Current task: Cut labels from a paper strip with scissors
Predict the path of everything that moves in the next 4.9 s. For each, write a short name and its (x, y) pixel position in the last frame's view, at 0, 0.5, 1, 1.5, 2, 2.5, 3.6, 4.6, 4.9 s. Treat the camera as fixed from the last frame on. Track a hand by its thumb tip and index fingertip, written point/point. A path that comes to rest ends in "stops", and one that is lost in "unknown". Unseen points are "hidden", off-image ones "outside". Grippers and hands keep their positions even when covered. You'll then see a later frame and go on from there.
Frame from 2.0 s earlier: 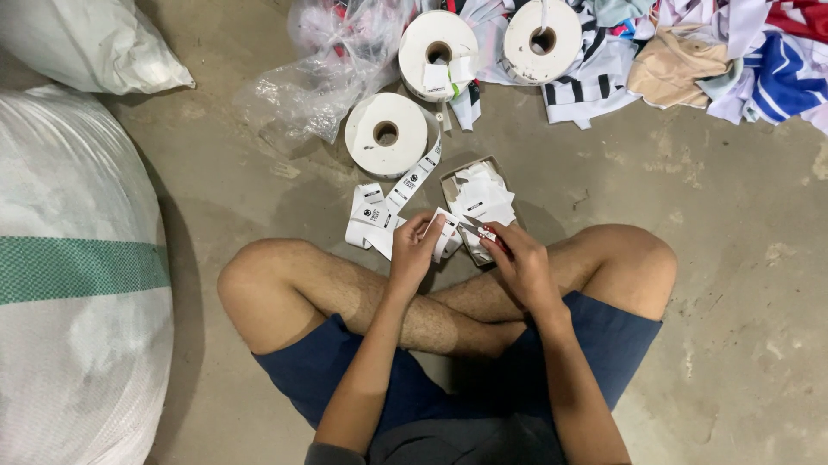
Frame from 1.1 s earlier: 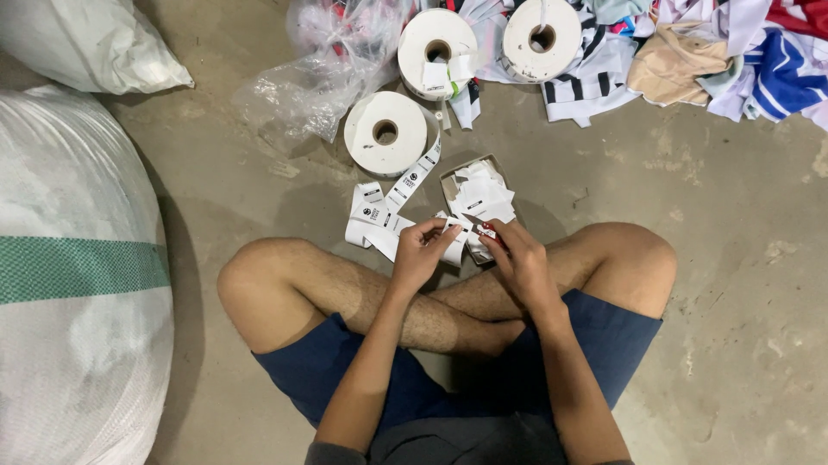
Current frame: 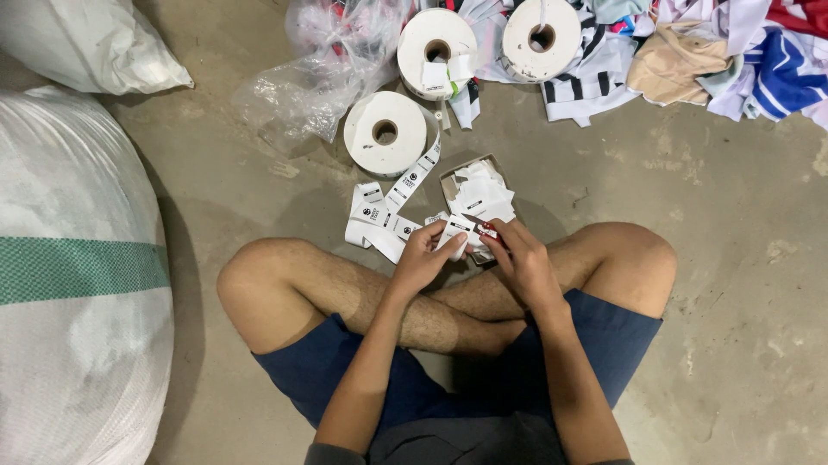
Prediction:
red-handled thread snips: (484, 229) (482, 231) (483, 230) (507, 236) (552, 214) (529, 192) (499, 201) (507, 220) (500, 226)
white printed label strip: (455, 235) (457, 249) (457, 253) (462, 249) (482, 230) (418, 218) (442, 212) (451, 231) (447, 232)
left hand: (468, 236)/(468, 237) (472, 239)/(472, 242) (475, 242)/(474, 242) (476, 245)/(464, 257) (473, 254)/(476, 250) (424, 217)/(429, 209) (445, 233)/(455, 214) (434, 215)/(434, 190) (431, 211)/(431, 188)
right hand: (480, 240)/(485, 223) (479, 243)/(483, 224) (479, 240)/(481, 225) (479, 239)/(487, 229) (521, 205)/(522, 207) (506, 182)/(516, 180) (494, 190)/(488, 201) (472, 244)/(509, 243) (465, 250)/(505, 248)

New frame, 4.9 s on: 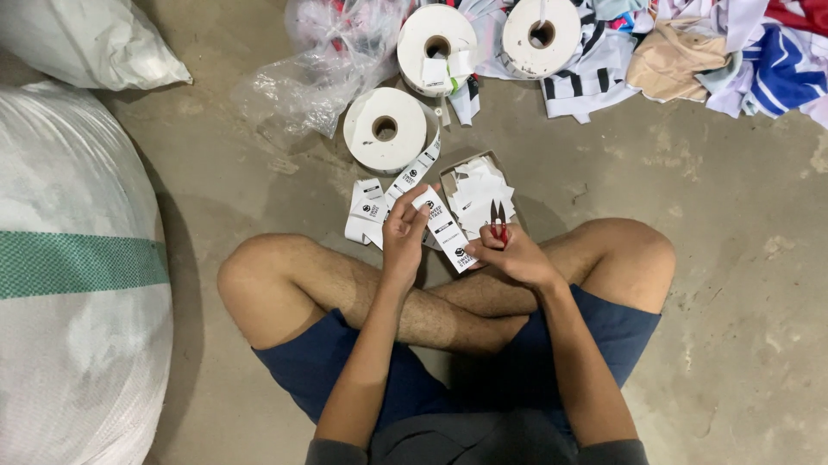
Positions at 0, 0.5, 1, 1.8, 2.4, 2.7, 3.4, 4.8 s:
red-handled thread snips: (498, 223) (494, 229) (512, 217) (523, 217) (524, 220) (524, 220) (525, 224) (511, 241)
white printed label strip: (445, 230) (449, 233) (462, 224) (464, 225) (463, 225) (463, 227) stops
left hand: (429, 209)/(428, 186) (443, 220)/(440, 198) (459, 246)/(470, 209) (457, 223)/(466, 218) (461, 226)/(464, 217) (458, 225)/(463, 218) (457, 225)/(462, 220) (461, 233)/(466, 233)
right hand: (463, 247)/(502, 246) (463, 247)/(500, 250) (469, 233)/(507, 241) (475, 219)/(513, 239) (474, 221)/(515, 241) (473, 223)/(513, 241) (473, 225)/(515, 244) (470, 234)/(508, 252)

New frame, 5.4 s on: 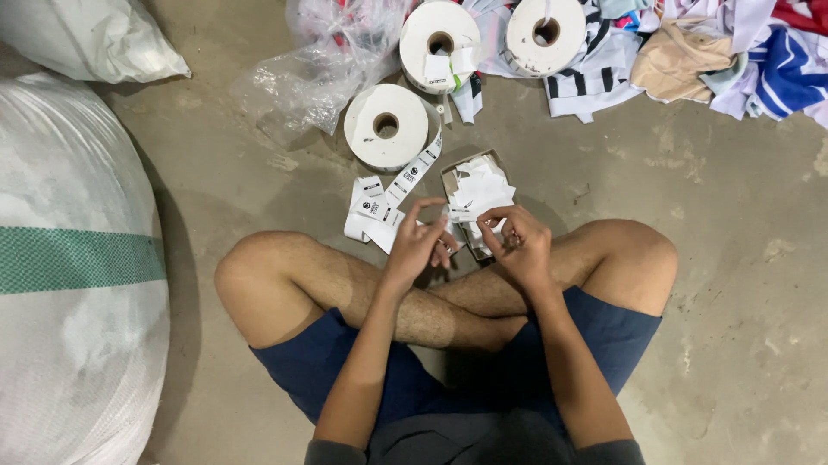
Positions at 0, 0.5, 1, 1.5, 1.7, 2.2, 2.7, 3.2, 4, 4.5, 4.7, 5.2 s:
red-handled thread snips: (512, 236) (521, 213) (524, 207) (477, 208) (470, 200) stops
white printed label strip: (449, 220) (459, 208) (460, 210) (440, 198) (455, 208) (463, 215) (465, 217) (466, 224) (468, 221) (470, 222) stops
left hand: (444, 219)/(443, 203) (454, 221)/(461, 211) (457, 224)/(445, 200) (448, 218)/(437, 195) (451, 216)/(447, 205) (459, 219)/(458, 208) (462, 218)/(464, 211) (465, 228)/(465, 219) (465, 226)/(465, 216) (467, 226)/(467, 221) (471, 227)/(471, 225) (469, 229)/(469, 232)
right hand: (479, 221)/(509, 246) (481, 213)/(510, 234) (473, 215)/(511, 228) (484, 219)/(497, 197) (468, 218)/(476, 199) (471, 214)/(472, 210) (470, 214)/(473, 210) (470, 222)/(471, 218) (472, 220)/(476, 214) (473, 220)/(475, 218) (471, 221)/(474, 220) (482, 215)/(481, 218)

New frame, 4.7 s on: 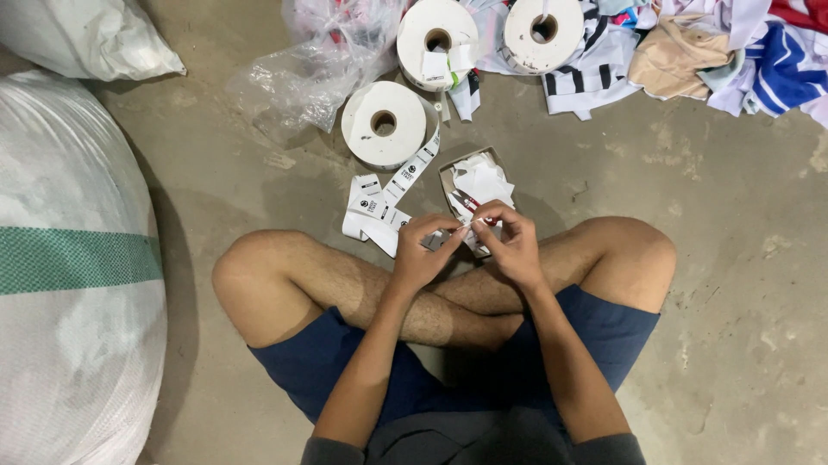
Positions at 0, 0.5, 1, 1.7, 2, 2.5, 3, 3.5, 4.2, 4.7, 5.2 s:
left hand: (469, 228)/(469, 227) (468, 231)/(468, 234) (482, 251)/(475, 230) (474, 224)/(496, 239) (484, 227)/(497, 236) (485, 241)/(499, 241) (485, 237)/(488, 226) (496, 230)/(488, 237) (483, 236)/(477, 234) (457, 215)/(458, 208) (461, 222)/(458, 220)
right hand: (470, 222)/(472, 221) (480, 217)/(480, 219) (491, 204)/(490, 206) (501, 196)/(498, 200) (500, 194)/(497, 199) (505, 192)/(501, 197) (494, 199)/(491, 204) (490, 201)/(485, 206) (483, 206)/(483, 205) (467, 212)/(469, 208) (470, 208)/(469, 210)

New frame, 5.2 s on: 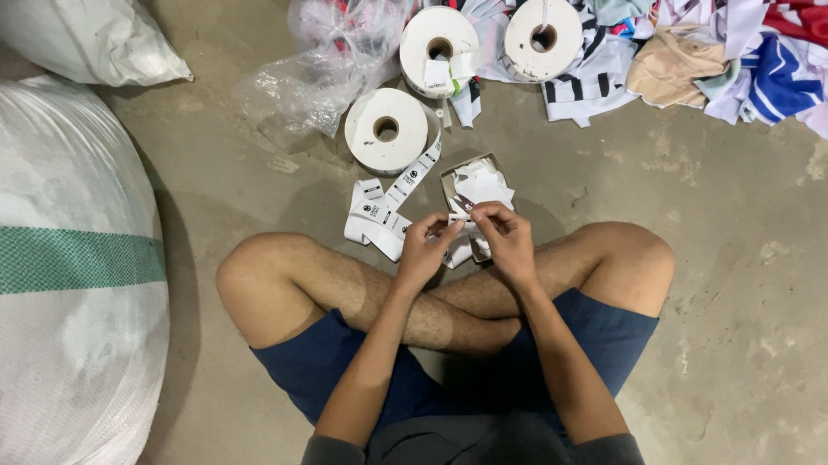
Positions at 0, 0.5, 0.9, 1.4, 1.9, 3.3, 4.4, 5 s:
red-handled thread snips: (468, 205) (470, 211) (498, 210) (489, 227) (487, 224) (501, 222) (488, 229) (488, 230)
white printed label strip: (459, 222) (409, 227) (422, 224) (437, 226) (439, 224) (465, 231) (462, 244) (461, 246)
left hand: (463, 225)/(461, 223) (405, 202)/(407, 210) (421, 202)/(427, 208) (439, 205)/(442, 216) (441, 206)/(446, 213) (477, 237)/(470, 244) (469, 232)/(469, 232) (472, 233)/(471, 233)
right hand: (472, 212)/(471, 214) (474, 225)/(483, 214) (497, 220)/(498, 203) (482, 238)/(487, 209) (481, 236)/(486, 221) (496, 232)/(502, 217) (484, 240)/(491, 226) (486, 241)/(492, 228)

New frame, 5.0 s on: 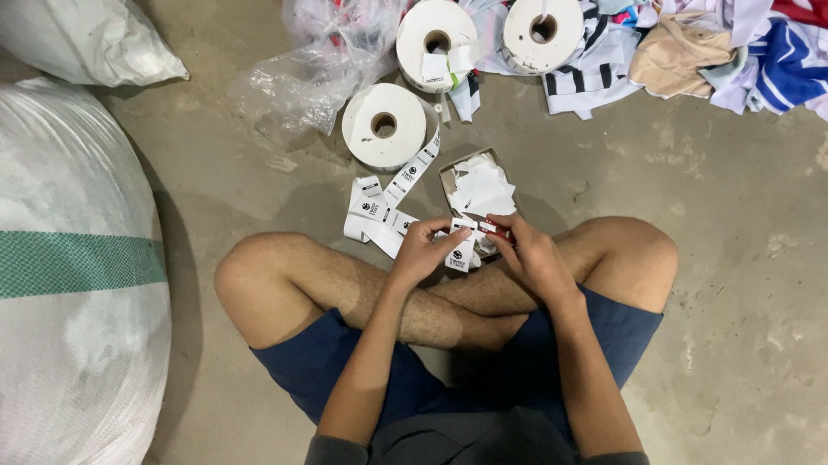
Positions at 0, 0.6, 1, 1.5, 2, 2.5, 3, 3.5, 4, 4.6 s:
red-handled thread snips: (488, 227) (484, 229) (484, 232) (484, 229) (484, 228) (506, 231) (502, 226) (488, 233) (471, 239) (476, 224)
white printed label strip: (461, 243) (461, 238) (454, 243) (452, 242) (452, 241) (462, 242) (457, 226) (447, 231) (438, 235) (426, 225)
left hand: (472, 230)/(471, 230) (475, 233)/(469, 222) (474, 240)/(471, 232) (468, 236)/(464, 231) (469, 236)/(463, 228) (458, 219)/(455, 218) (459, 217)/(460, 216) (444, 201)/(473, 210) (417, 202)/(445, 212) (413, 202)/(432, 209)
right hand: (487, 238)/(492, 224) (484, 241)/(492, 225) (485, 241)/(491, 229) (487, 240)/(492, 226) (487, 240)/(491, 225) (481, 230)/(487, 215) (476, 230)/(478, 225) (461, 238)/(461, 238) (446, 251)/(452, 248) (487, 225)/(467, 247)

